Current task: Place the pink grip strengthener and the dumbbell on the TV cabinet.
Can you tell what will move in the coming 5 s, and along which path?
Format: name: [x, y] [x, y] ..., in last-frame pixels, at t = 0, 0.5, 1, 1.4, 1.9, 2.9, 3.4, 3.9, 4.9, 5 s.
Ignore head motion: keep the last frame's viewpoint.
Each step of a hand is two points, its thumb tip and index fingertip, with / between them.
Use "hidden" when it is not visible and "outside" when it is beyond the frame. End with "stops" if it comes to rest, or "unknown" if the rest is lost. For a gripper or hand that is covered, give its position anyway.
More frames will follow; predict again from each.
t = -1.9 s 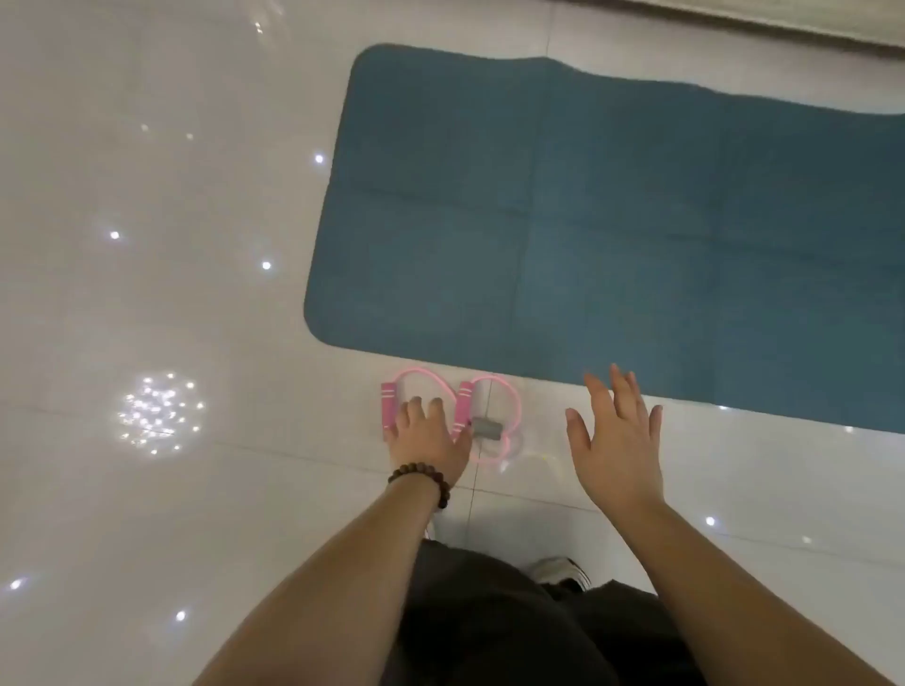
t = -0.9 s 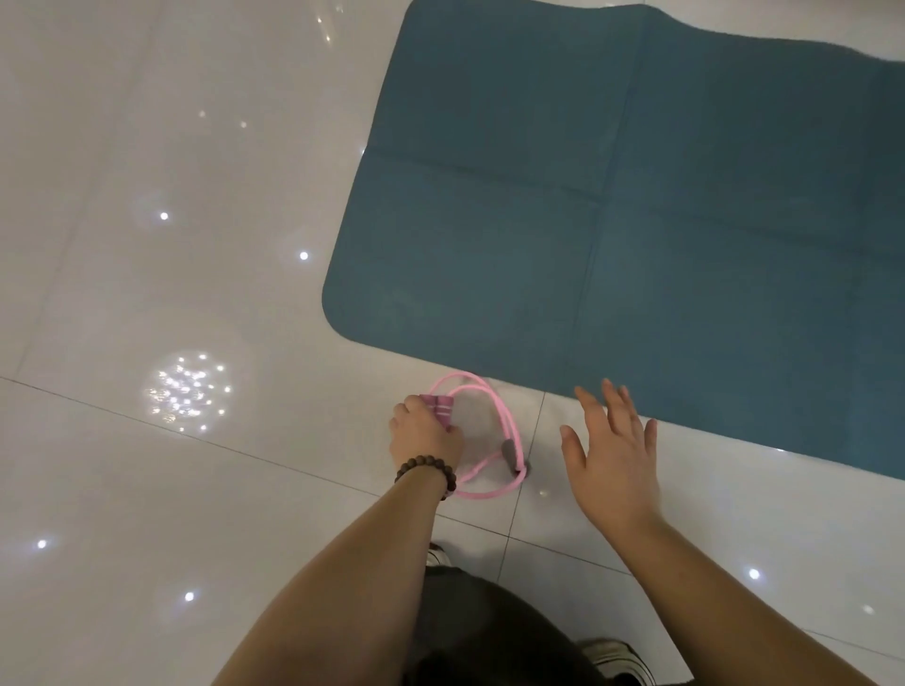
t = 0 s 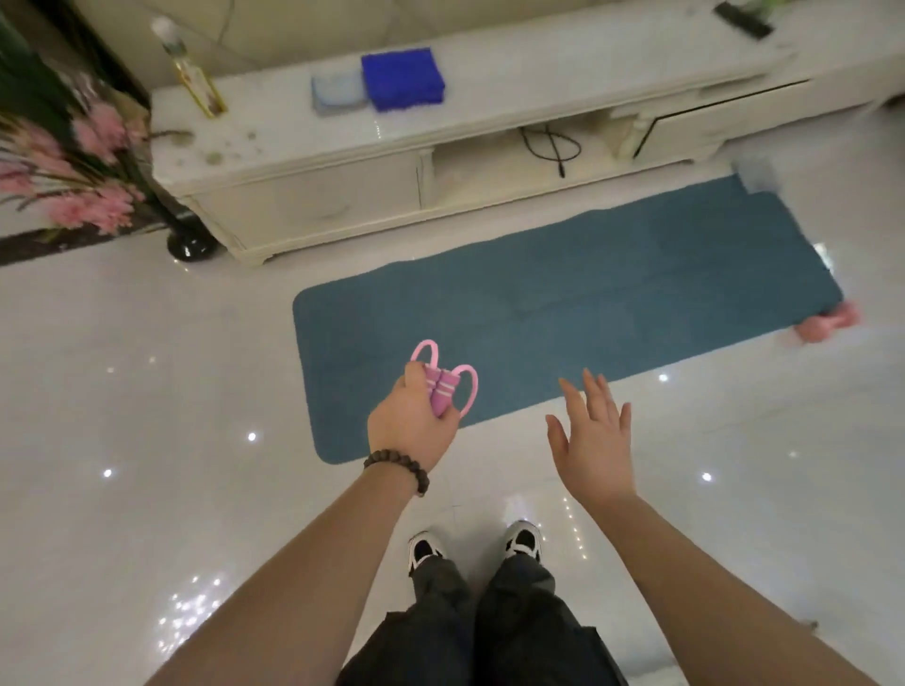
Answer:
pink figure-eight grip strengthener band: [443, 385] [717, 385] outside outside outside outside [902, 332] [870, 341] outside outside
salmon pink dumbbell: [827, 322] [827, 322] [827, 322] [827, 322] [827, 322] [827, 322] [827, 322] [843, 327] outside outside
left hand: [442, 396]/[428, 375] [713, 394]/[702, 365] outside outside outside outside outside/[897, 332] [875, 341]/[866, 342] outside outside
right hand: [554, 413]/[563, 379] [876, 533]/outside outside outside outside outside [889, 318]/[865, 308] [858, 323]/[844, 318] outside outside

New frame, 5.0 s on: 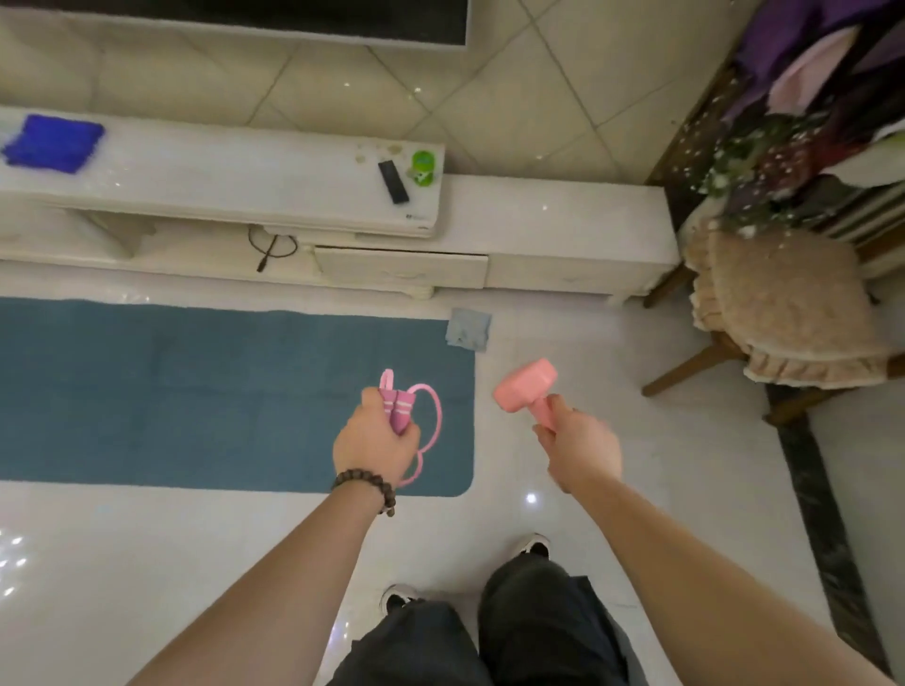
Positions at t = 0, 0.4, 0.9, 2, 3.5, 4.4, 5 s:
pink figure-eight grip strengthener band: [402, 410] [527, 334] [610, 249] [619, 212] [630, 215] stops
salmon pink dumbbell: [539, 405] [670, 357] [723, 266] [664, 213] [667, 213] [669, 208] [664, 206]
left hand: [402, 419]/[388, 408] [545, 336]/[531, 324] [633, 236]/[624, 224] [622, 200]/[624, 189] [634, 226]/[632, 198] [641, 231]/[632, 201] [641, 233]/[627, 200]
right hand: [543, 420]/[551, 409] [681, 371]/[681, 361] [733, 271]/[731, 265] [661, 214]/[668, 214] [655, 229]/[670, 227] [655, 224]/[678, 211] [653, 225]/[685, 212]

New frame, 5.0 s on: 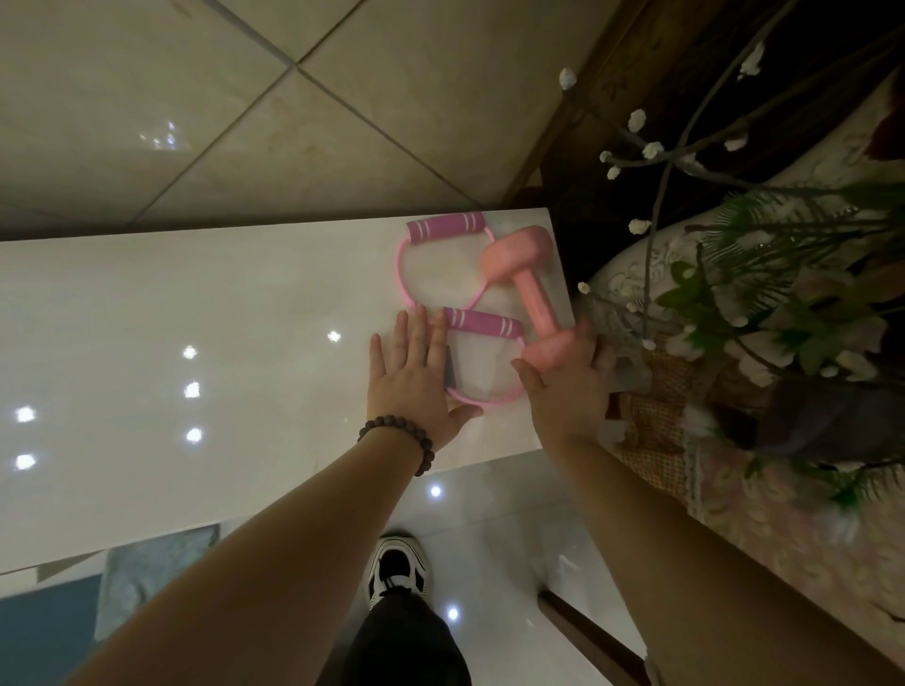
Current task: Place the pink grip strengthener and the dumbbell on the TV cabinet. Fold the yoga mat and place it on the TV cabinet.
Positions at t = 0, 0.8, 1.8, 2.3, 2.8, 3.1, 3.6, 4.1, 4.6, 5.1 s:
salmon pink dumbbell: [533, 297] [542, 280] [557, 290] [557, 290] [557, 290] [557, 290] hidden hidden hidden hidden
left hand: [484, 396]/[436, 306] [476, 397]/[430, 318] [274, 505]/[159, 373] unknown
right hand: [511, 363]/[587, 321] [509, 348]/[569, 306] [452, 455]/[488, 361] unknown

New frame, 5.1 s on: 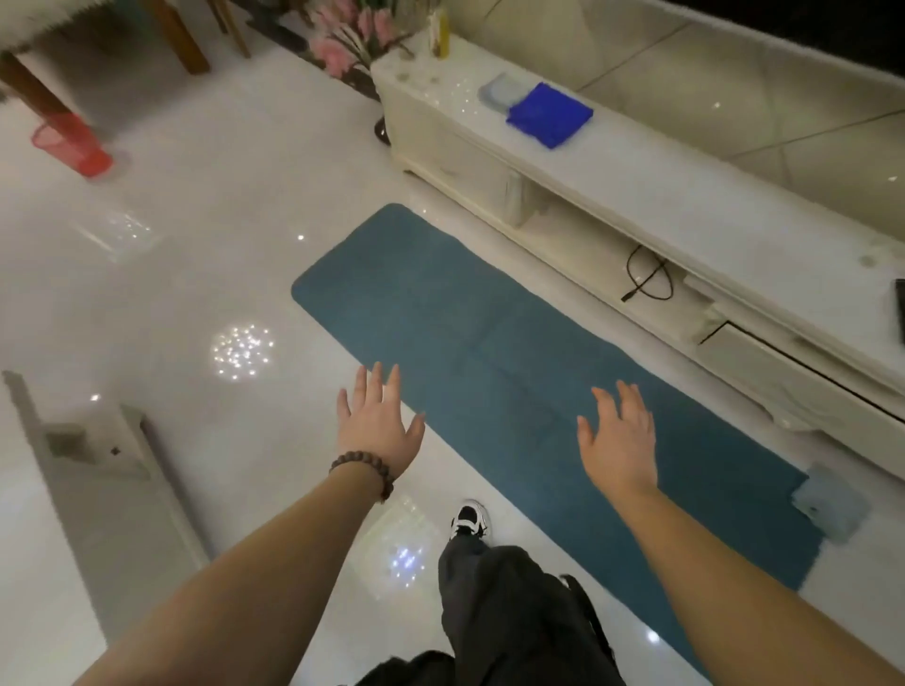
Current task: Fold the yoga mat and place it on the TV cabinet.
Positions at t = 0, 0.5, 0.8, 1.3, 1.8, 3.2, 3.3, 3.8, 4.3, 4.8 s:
blue and green yoga mat: [544, 396] [544, 396] [544, 396] [544, 396] [544, 396] [547, 339] [549, 344] [553, 355] [525, 394] [531, 416]
left hand: [418, 405]/[390, 362] [446, 315]/[438, 271] [423, 319]/[431, 278] [442, 383]/[450, 354] [442, 434]/[463, 407] [499, 367]/[518, 351] [505, 369]/[520, 350] [509, 363]/[522, 352] [472, 395]/[485, 385] [482, 421]/[500, 411]
right hand: [585, 415]/[599, 387] [556, 373]/[577, 357] [507, 395]/[534, 387] [495, 425]/[513, 419] [483, 439]/[501, 429] [559, 358]/[579, 338] [542, 379]/[567, 358] [568, 406]/[565, 382] [523, 447]/[526, 423] [557, 485]/[565, 458]

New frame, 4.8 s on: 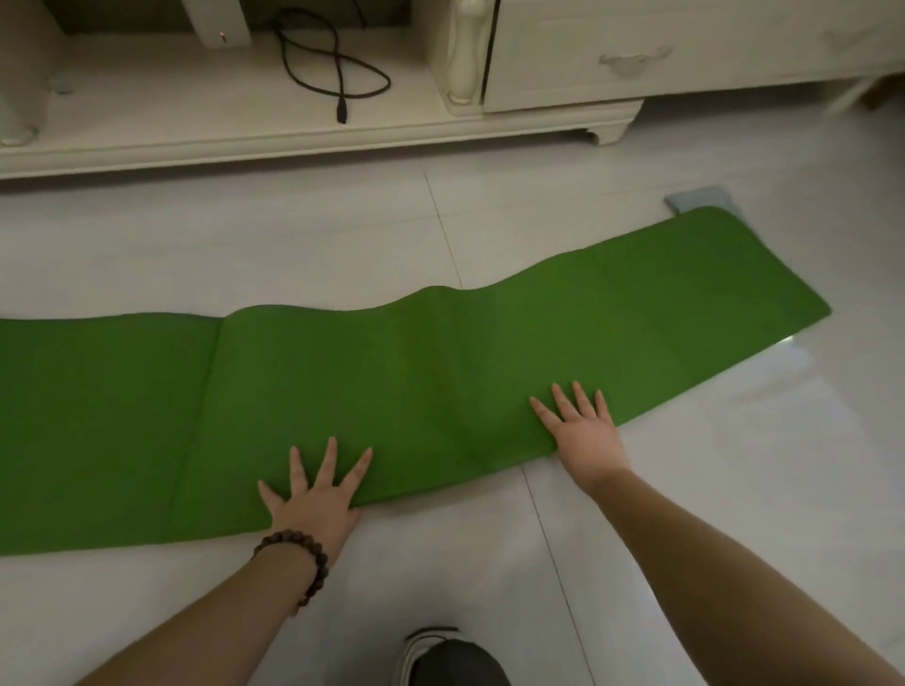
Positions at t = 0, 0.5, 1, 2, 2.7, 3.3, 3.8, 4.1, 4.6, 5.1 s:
blue and green yoga mat: [410, 396] [420, 411] [314, 421] [39, 496] [20, 518] [378, 409] [378, 409] [378, 409] [533, 402] [528, 419]
left hand: [362, 498]/[369, 444] [364, 513]/[374, 452] [160, 533]/[211, 456] outside outside [46, 632]/[28, 558] [411, 543]/[392, 460] [600, 503]/[586, 427] [623, 488]/[602, 413] [632, 496]/[611, 444]
right hand: [575, 429]/[534, 382] [581, 489]/[554, 424] [410, 516]/[335, 482] [9, 668]/outside [74, 624]/outside [161, 603]/[125, 539] [640, 514]/[621, 430] [766, 466]/[734, 402] [804, 406]/[771, 380] [775, 473]/[757, 430]

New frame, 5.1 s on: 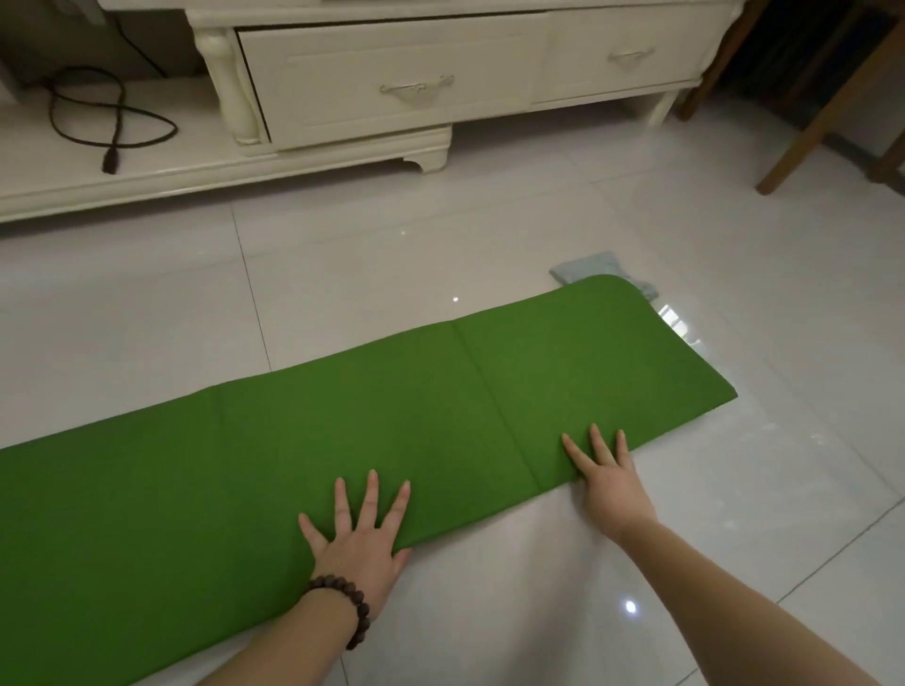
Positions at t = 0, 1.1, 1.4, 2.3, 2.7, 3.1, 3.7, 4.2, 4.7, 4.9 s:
blue and green yoga mat: [346, 460] [469, 404] [469, 404] [469, 404] [469, 404] [405, 434] [240, 473] [202, 516] [131, 525] [49, 541]
small gray cloth: [597, 269] [596, 261] [557, 234] [560, 253] stops
left hand: [421, 533]/[404, 476] [530, 409]/[487, 334] [533, 404]/[488, 332] [534, 397]/[491, 329] [513, 453]/[482, 421] [503, 472]/[484, 415] [289, 627]/[252, 520] [263, 614]/[281, 531] [159, 589]/[236, 509] outside/[96, 503]
right hand: [584, 475]/[565, 432] [569, 280]/[577, 268] [564, 234]/[552, 225] [570, 398]/[567, 368] [651, 381]/[689, 360] [642, 386]/[653, 376] [464, 494]/[435, 425] [382, 557]/[377, 499] [405, 526]/[366, 465] [346, 504]/[291, 446]

